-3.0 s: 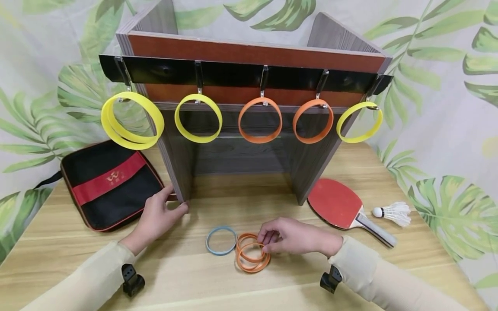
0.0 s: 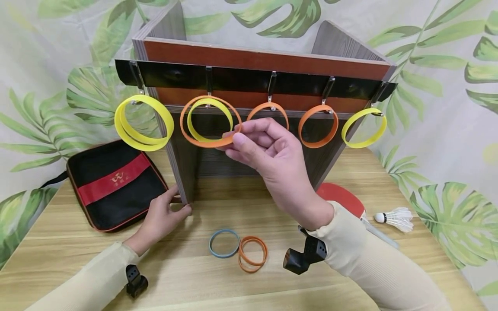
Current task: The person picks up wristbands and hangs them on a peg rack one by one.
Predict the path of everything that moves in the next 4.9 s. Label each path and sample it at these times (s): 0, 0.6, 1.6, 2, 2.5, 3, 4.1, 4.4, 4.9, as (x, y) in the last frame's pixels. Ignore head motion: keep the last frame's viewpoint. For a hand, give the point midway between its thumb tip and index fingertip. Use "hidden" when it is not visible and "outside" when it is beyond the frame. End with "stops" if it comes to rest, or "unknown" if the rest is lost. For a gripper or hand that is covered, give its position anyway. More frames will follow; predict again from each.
blue wristband: (224, 243) (224, 243) (224, 243) (224, 243) (224, 243) (224, 243) (224, 225) (226, 216) (251, 158)
right hand: (229, 137) (224, 140) (218, 174) (220, 202) (223, 226) (218, 231) (226, 216) (232, 207) (259, 162)

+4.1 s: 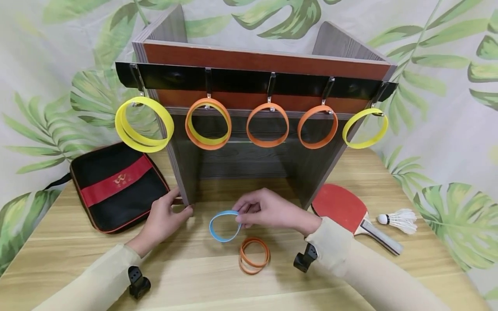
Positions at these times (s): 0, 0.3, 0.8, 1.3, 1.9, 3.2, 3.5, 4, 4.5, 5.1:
blue wristband: (225, 226) (226, 217) (250, 159) (268, 124) stops
orange wristband: (255, 252) (255, 252) (255, 252) (255, 252) (255, 252) (255, 252) (255, 253) (251, 249) (252, 232) (280, 192)
right hand: (227, 217) (233, 208) (259, 163) (275, 135) (269, 142) (252, 241) (252, 241) (253, 234) (254, 220) (289, 179)

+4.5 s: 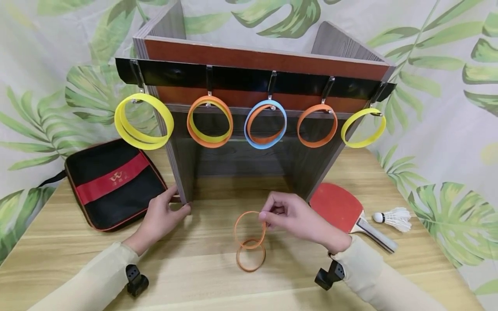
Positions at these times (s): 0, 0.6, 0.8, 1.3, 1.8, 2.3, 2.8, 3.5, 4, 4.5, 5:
orange wristband: (251, 230) (280, 191) (297, 163) (319, 119) (315, 126) stops
orange wristband: (251, 256) (251, 256) (251, 256) (251, 256) (251, 256) (251, 256) (251, 256) (252, 257) (255, 250) (268, 233) (314, 182)
right hand: (253, 218) (289, 178) (309, 153) (333, 125) (323, 135) (290, 168) (246, 232) (249, 243) (254, 237) (272, 223) (320, 179)

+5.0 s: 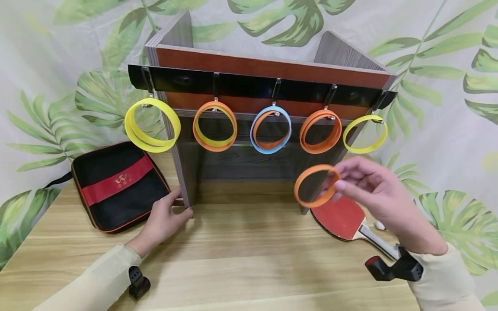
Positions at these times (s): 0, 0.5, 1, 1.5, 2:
orange wristband: (317, 186) (370, 131) (366, 131) stops
right hand: (323, 183) (373, 140) (368, 138) (360, 144) (359, 149)

